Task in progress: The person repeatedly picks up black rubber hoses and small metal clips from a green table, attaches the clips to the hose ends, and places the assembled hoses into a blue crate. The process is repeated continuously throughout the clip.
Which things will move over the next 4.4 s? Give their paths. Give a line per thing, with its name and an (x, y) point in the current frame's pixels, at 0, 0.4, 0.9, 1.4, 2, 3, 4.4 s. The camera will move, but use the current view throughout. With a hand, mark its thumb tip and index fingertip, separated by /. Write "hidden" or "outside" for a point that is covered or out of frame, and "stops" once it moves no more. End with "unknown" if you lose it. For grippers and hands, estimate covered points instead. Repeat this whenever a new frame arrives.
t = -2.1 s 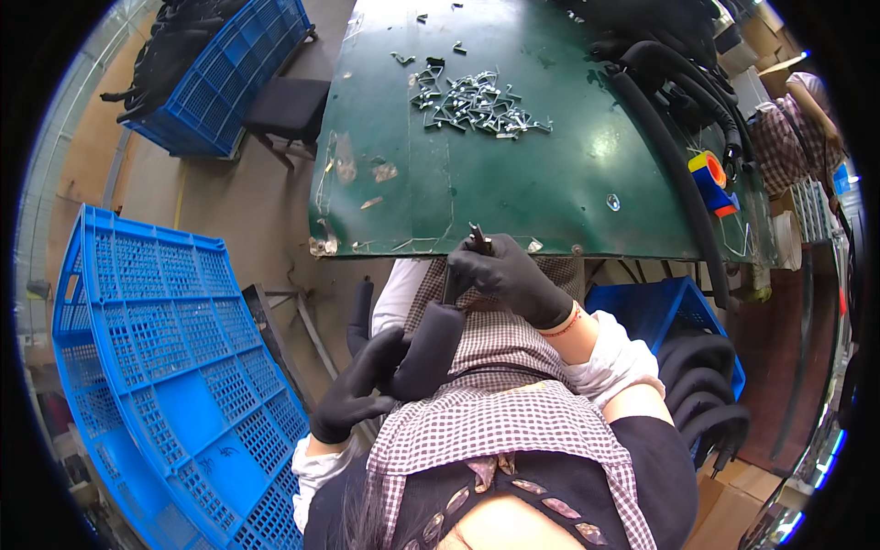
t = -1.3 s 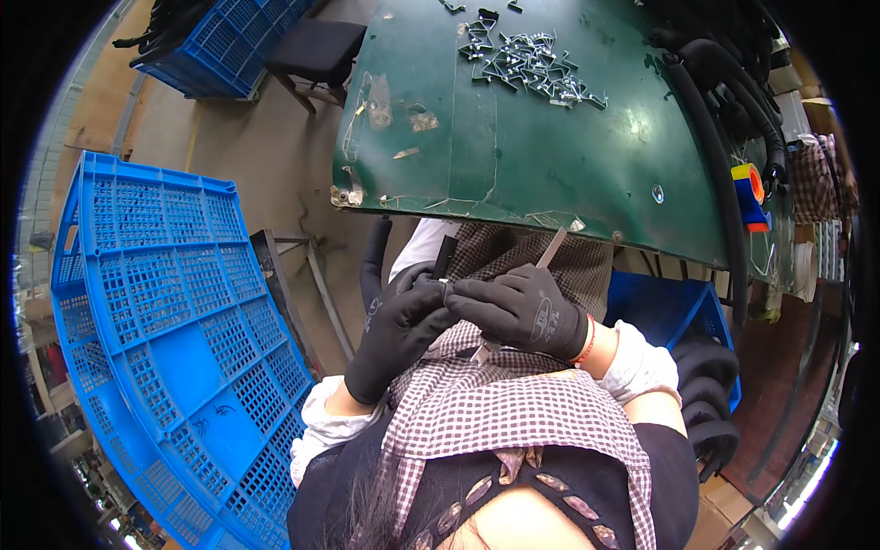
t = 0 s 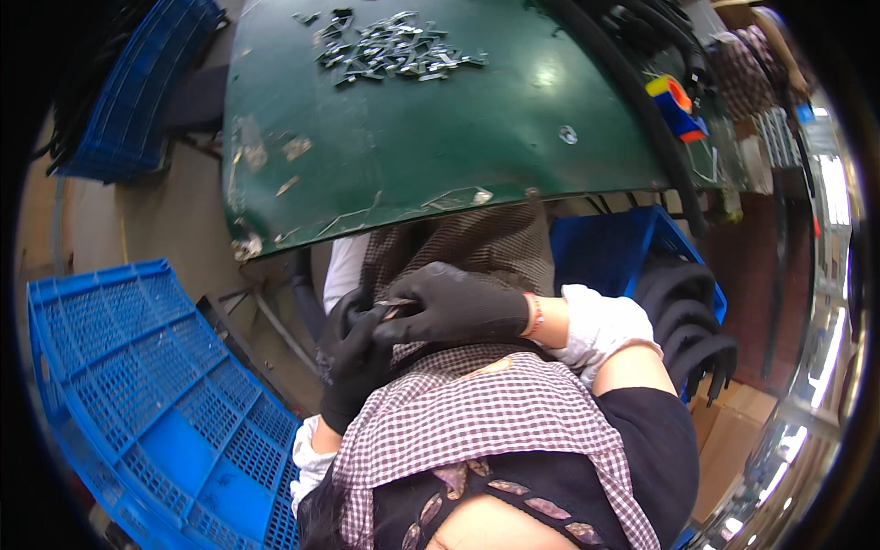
curved black padded hose: (315, 319) (317, 344) (319, 348) (322, 350) (322, 351) (330, 361) (308, 431)
flat metal hand tool: (404, 307) (431, 257) (428, 269) (416, 296) (421, 286) (485, 275) (394, 243)
left hand: (391, 333)/(380, 307) (411, 340)/(366, 295) (409, 349)/(385, 312) (419, 354)/(401, 333) (412, 358)/(391, 335) (427, 365)/(416, 348) (158, 516)/(163, 513)
right hand: (384, 337)/(401, 315) (406, 289)/(424, 274) (409, 301)/(424, 282) (414, 336)/(430, 324) (430, 298)/(435, 288) (458, 327)/(462, 322) (391, 286)/(369, 263)

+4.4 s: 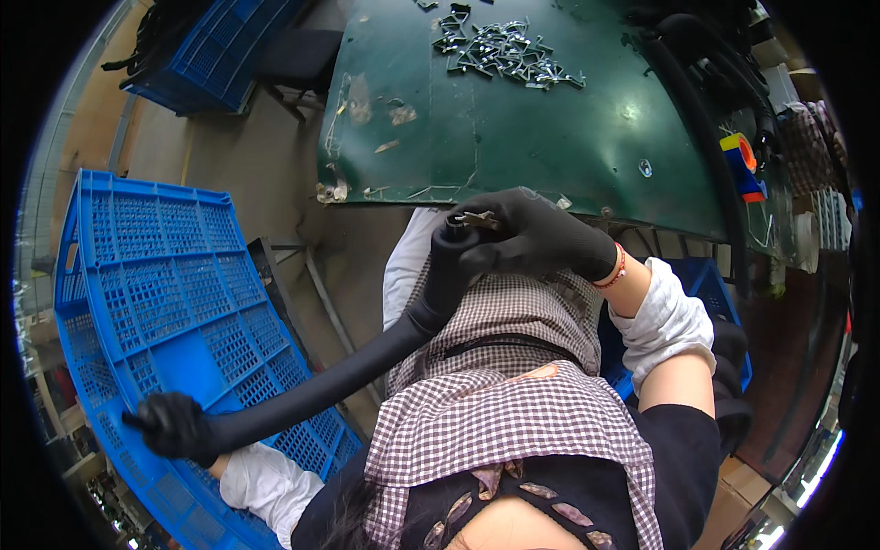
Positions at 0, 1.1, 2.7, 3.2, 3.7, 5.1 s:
curved black padded hose: (344, 378) (378, 267) (372, 293) (374, 295) (376, 303) (380, 308)
flat metal hand tool: (481, 220) (422, 237) (439, 268) (455, 270) (452, 260) (515, 237)
left hand: (143, 423)/(151, 422) (425, 301)/(406, 258) (433, 305)/(427, 281) (437, 308)/(433, 284) (445, 319)/(423, 283) (455, 321)/(436, 295)
right hand: (469, 258)/(452, 233) (412, 250)/(420, 242) (418, 299)/(436, 298) (438, 302)/(451, 293) (448, 293)/(449, 272) (491, 276)/(482, 272)

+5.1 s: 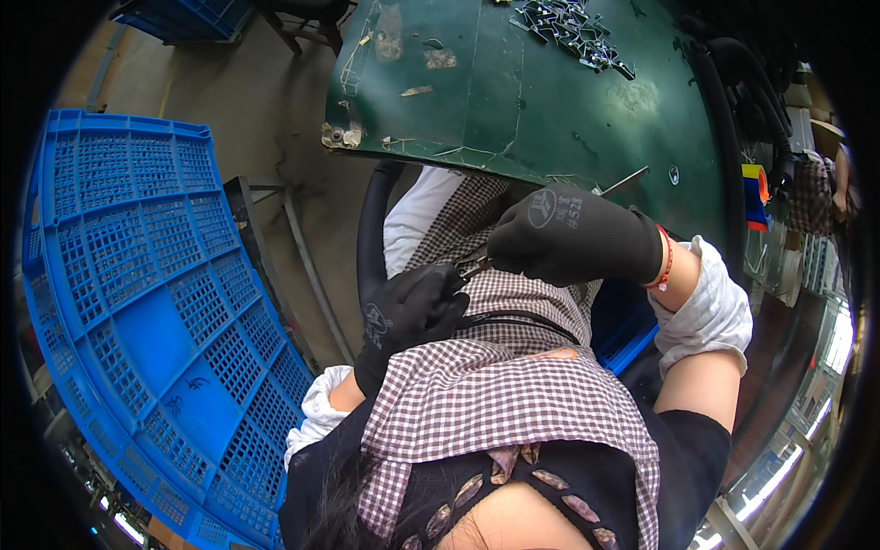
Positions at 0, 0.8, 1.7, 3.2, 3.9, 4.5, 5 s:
curved black padded hose: (371, 272) (300, 278) (697, 431) (684, 420) (684, 420) (684, 420) hidden
flat metal hand tool: (550, 224) (591, 196) hidden hidden hidden hidden hidden
left hand: (464, 302)/(448, 272) (237, 284)/(222, 257) (705, 257)/(690, 245) (546, 208)/(548, 199) (581, 282)/(576, 260) (546, 233)/(549, 223) (524, 229)/(530, 222)
right hand: (516, 261)/(507, 256) (521, 230)/(518, 214) (672, 462)/(675, 465) (606, 474)/(598, 482) (643, 472)/(638, 475) (566, 466)/(565, 470) (724, 289)/(732, 287)

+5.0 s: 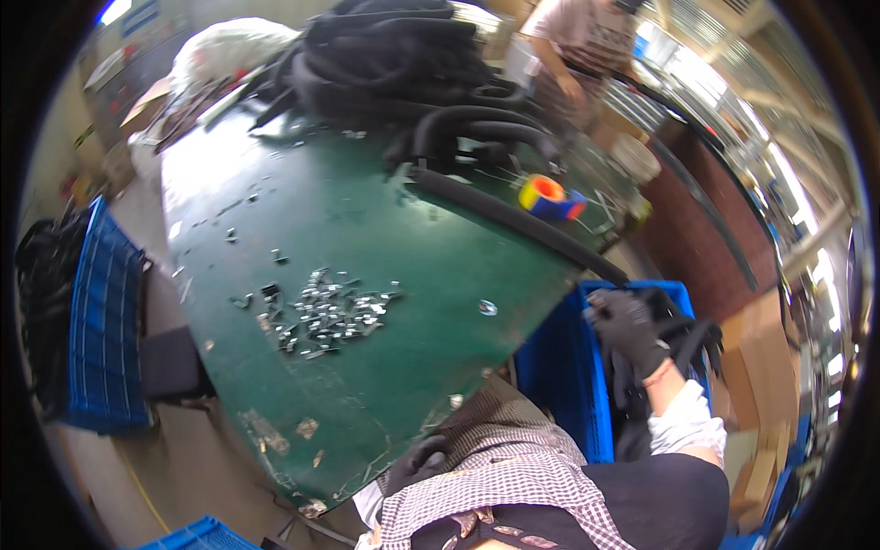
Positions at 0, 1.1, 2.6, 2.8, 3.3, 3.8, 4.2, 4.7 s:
left hand: (441, 458)/(442, 444) outside outside outside outside outside outside outside
right hand: (589, 314)/(593, 299) (174, 415)/(160, 402) outside outside outside outside outside outside

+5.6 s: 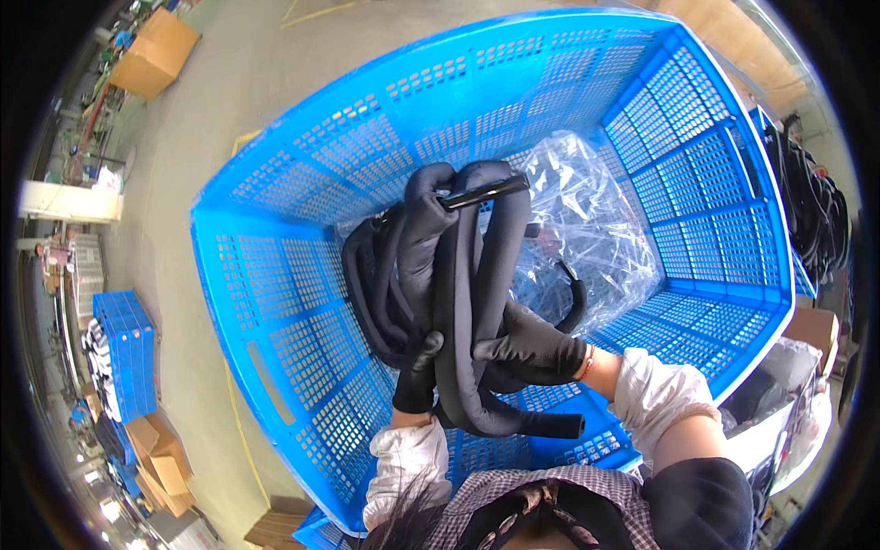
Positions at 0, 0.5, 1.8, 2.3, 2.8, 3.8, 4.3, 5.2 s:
bundle of black padded hoses: (465, 282) (595, 298) (726, 505) (717, 483) (731, 489) hidden hidden hidden
bundle of black padded hoses: (374, 282) (374, 282) (374, 282) (374, 282) (374, 282) (374, 282) (392, 298) (382, 289)
left hand: (434, 335)/(447, 314) (545, 515)/(571, 369) (750, 492)/(740, 500) (741, 474)/(729, 477) (736, 440)/(737, 433) (415, 345)/(406, 339) (502, 366)/(507, 356) (571, 387)/(589, 378)
right hand: (474, 355)/(468, 299) (584, 506)/(634, 346) (740, 512)/(729, 515) (723, 487)/(708, 487) (735, 500)/(743, 498) (623, 388)/(627, 372) (626, 383)/(628, 369) (572, 334)/(561, 329)

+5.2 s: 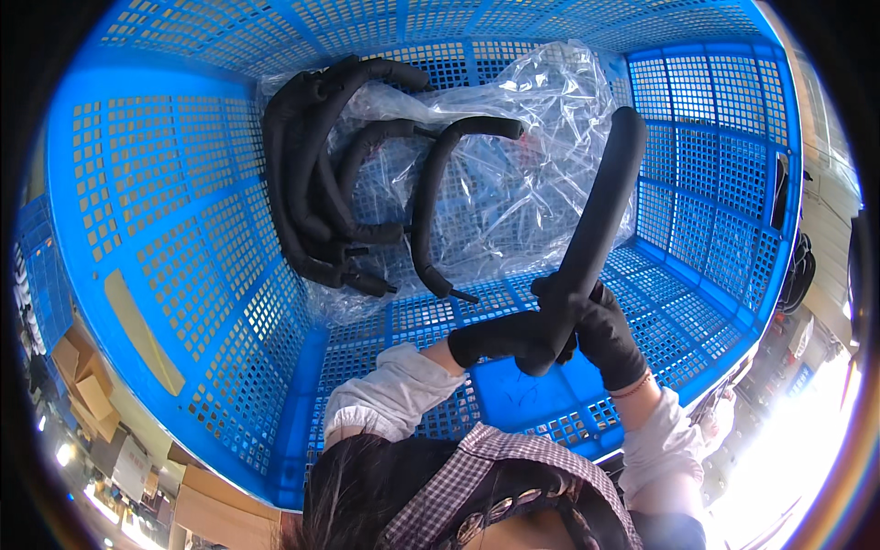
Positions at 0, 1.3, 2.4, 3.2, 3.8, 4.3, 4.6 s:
bundle of black padded hoses: (309, 172) (288, 184) (327, 216) (338, 206) (322, 210) (283, 215) (206, 239)
left hand: (547, 356)/(565, 346) (317, 244)/(311, 240) (309, 274)/(325, 256) (339, 260)/(348, 247) (331, 241)/(343, 226) (284, 234)/(301, 208) (225, 294)/(243, 246)
right hand: (579, 301)/(553, 281) (437, 254)/(447, 202) (384, 271)/(380, 252) (379, 273)/(370, 252) (360, 281)/(353, 258) (320, 341)/(323, 277) (282, 430)/(279, 316)

